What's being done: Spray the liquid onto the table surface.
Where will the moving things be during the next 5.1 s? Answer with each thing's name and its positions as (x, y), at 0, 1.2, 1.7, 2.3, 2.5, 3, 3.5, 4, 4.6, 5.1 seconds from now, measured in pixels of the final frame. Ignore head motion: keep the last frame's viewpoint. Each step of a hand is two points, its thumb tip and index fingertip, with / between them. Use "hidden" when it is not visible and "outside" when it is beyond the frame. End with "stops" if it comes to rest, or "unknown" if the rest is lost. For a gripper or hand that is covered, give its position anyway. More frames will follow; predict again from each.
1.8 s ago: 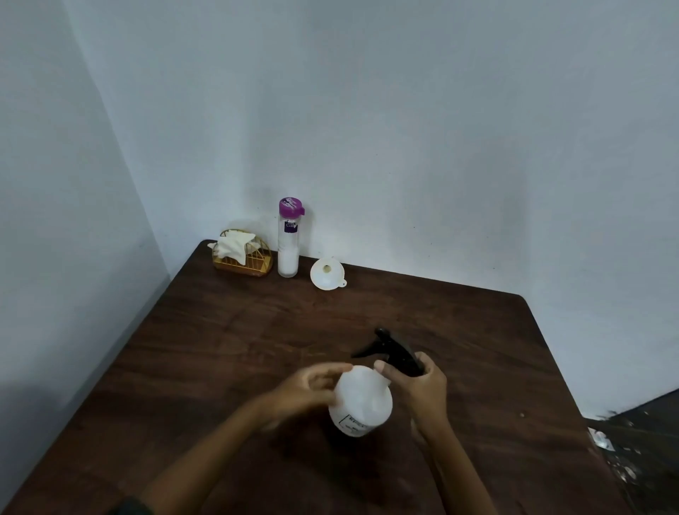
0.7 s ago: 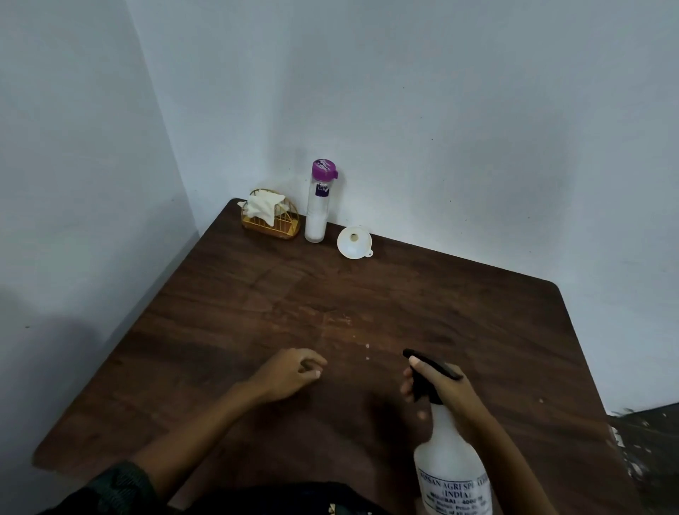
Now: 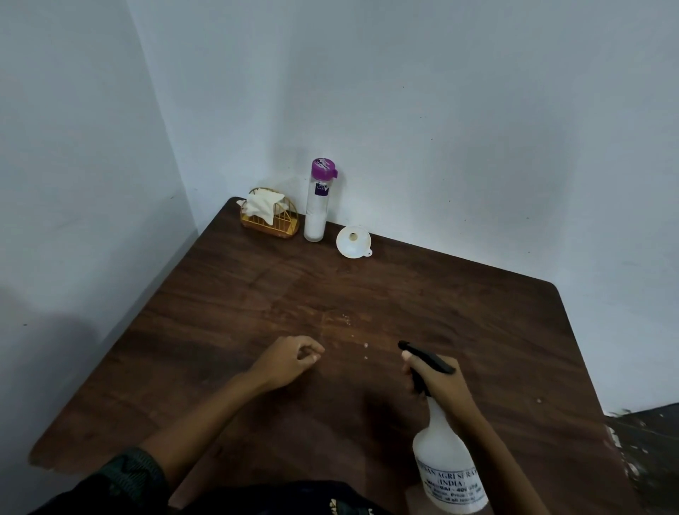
white spray bottle with black nozzle: (442, 441) (445, 436) (434, 444) (428, 443) (429, 446) (445, 450) (446, 451) (434, 445) (425, 461) (439, 454)
left hand: (317, 355)/(324, 350) (345, 357)/(343, 340) (403, 351)/(406, 351) (407, 341)/(396, 361) (402, 349)/(407, 346) (375, 379)/(382, 377) (350, 374)/(354, 368) (368, 352)/(373, 345) (404, 358)/(415, 367) (362, 377)/(370, 375)
right hand: (404, 355)/(401, 371) (410, 357)/(405, 369) (401, 374)/(392, 378) (396, 371)/(386, 374) (397, 373)/(391, 372) (421, 367)/(417, 376) (400, 378)/(398, 380) (390, 376)/(385, 377) (394, 385)/(390, 391) (408, 377)/(407, 388)

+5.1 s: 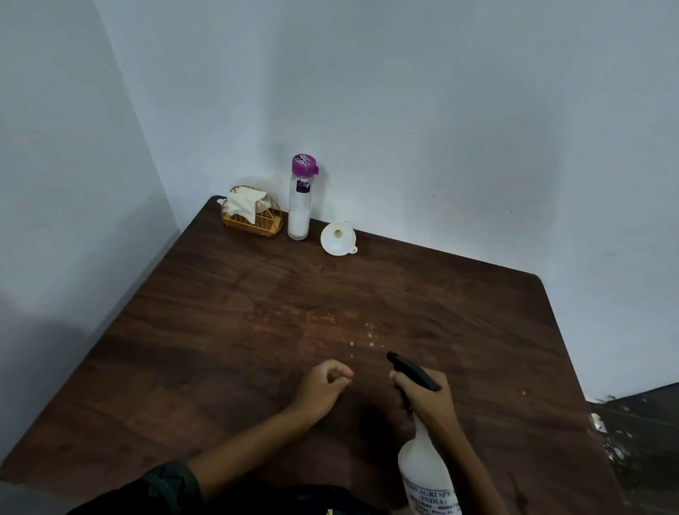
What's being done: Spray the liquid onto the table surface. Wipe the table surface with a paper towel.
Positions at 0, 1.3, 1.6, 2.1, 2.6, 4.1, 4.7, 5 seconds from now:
white spray bottle with black nozzle: (423, 451) (448, 443) (463, 398) (436, 257) (416, 242) stops
folded white paper towel: (245, 200) (245, 200) (245, 200) (245, 200) (245, 200) (245, 200) (279, 244) (395, 342)
left hand: (347, 376)/(354, 374) (319, 397)/(301, 340) (316, 397)/(301, 339) (302, 411)/(301, 341) (300, 410)/(301, 341) (215, 344)/(221, 290) stops
right hand: (392, 375)/(392, 386) (426, 354)/(422, 372) (442, 331)/(441, 327) (431, 233)/(444, 227) (413, 215)/(421, 206) (244, 211)/(245, 201) (288, 235)/(290, 229) (399, 323)/(401, 314)

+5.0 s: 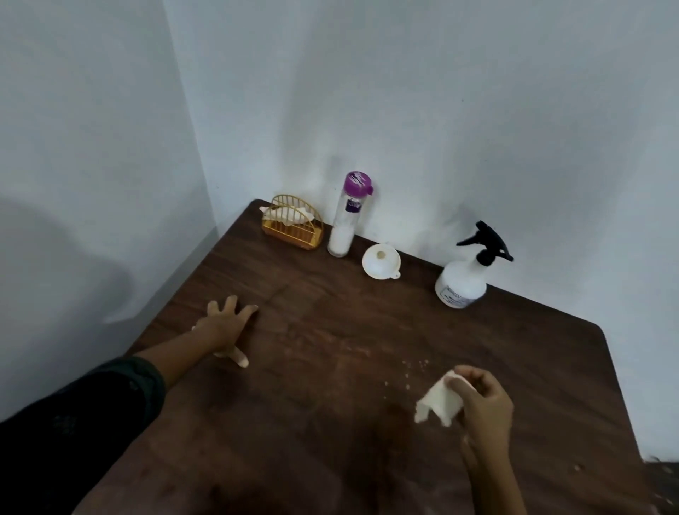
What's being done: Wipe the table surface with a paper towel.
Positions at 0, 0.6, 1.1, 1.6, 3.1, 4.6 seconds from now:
folded white paper towel: (440, 398) (434, 413) (437, 386) (456, 379) (371, 348) (399, 350)
left hand: (246, 367)/(254, 303) (252, 380)/(272, 313) (254, 385)/(276, 313) stops
right hand: (448, 378)/(452, 369) (387, 410)/(418, 399) (388, 393)/(425, 373) (410, 387)/(445, 368) (326, 373)/(358, 340) (354, 364)/(386, 341)

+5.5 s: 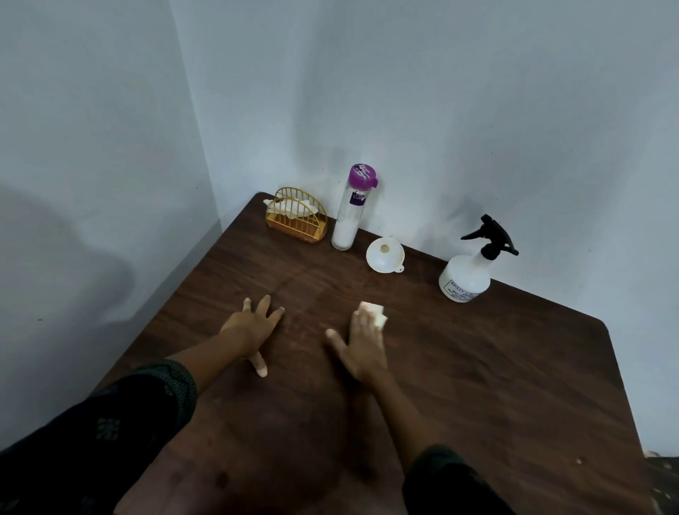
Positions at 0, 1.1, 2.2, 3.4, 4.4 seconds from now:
folded white paper towel: (372, 315) (444, 468) (541, 437) (504, 370) (286, 295)
left hand: (261, 373)/(281, 305) (269, 372)/(281, 303) (261, 367)/(284, 302) (265, 371)/(282, 304) (221, 376)/(232, 302)
right hand: (329, 330)/(358, 309) (393, 504)/(423, 465) (487, 436)/(524, 421) (455, 341)/(492, 358) (246, 316)/(275, 292)

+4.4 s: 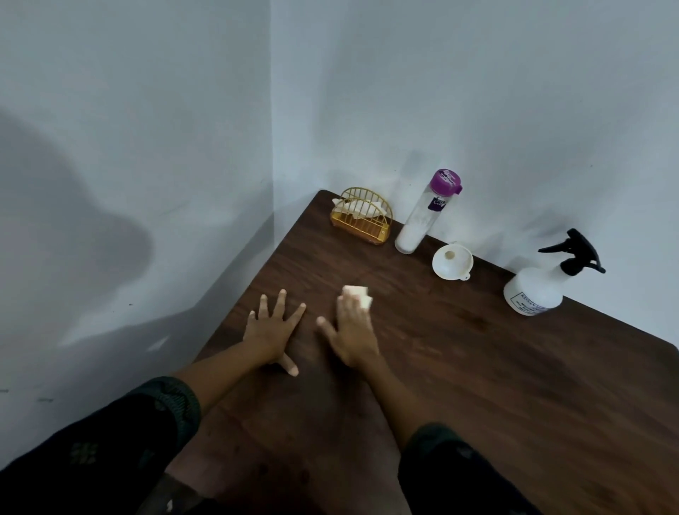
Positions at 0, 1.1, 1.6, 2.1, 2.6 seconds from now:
folded white paper towel: (356, 297) outside outside outside outside
left hand: (294, 373)/(303, 301) (491, 454)/(496, 429) outside/(595, 499) outside outside
right hand: (320, 316)/(344, 293) outside outside/(600, 514) outside outside

